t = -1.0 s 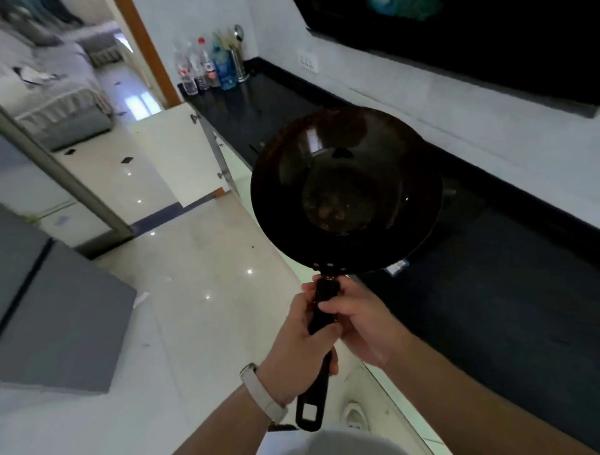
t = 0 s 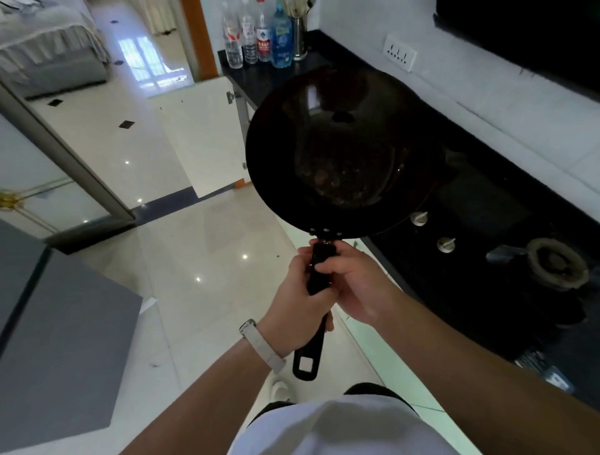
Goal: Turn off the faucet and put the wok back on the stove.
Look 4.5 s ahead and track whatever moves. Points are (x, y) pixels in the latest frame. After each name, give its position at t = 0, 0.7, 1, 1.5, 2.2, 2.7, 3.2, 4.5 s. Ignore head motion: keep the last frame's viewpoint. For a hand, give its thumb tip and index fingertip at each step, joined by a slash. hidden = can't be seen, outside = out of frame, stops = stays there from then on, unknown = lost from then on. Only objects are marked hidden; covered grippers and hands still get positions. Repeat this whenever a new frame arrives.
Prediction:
dark wok with black handle: (343, 158) (314, 80) (317, 52) (322, 31) (304, 18) (337, 39) (347, 54) (346, 67)
left hand: (333, 287)/(327, 259) (307, 166)/(304, 146) (311, 130)/(309, 114) (303, 97)/(304, 78) (266, 67)/(272, 50) (286, 76)/(297, 70) (293, 81)/(305, 77) (292, 74)/(303, 77)
right hand: (318, 270)/(307, 246) (296, 157)/(288, 147) (302, 123)/(294, 116) (297, 91)/(293, 84) (268, 62)/(273, 59) (290, 71)/(296, 65) (297, 78)/(304, 72) (299, 76)/(303, 76)

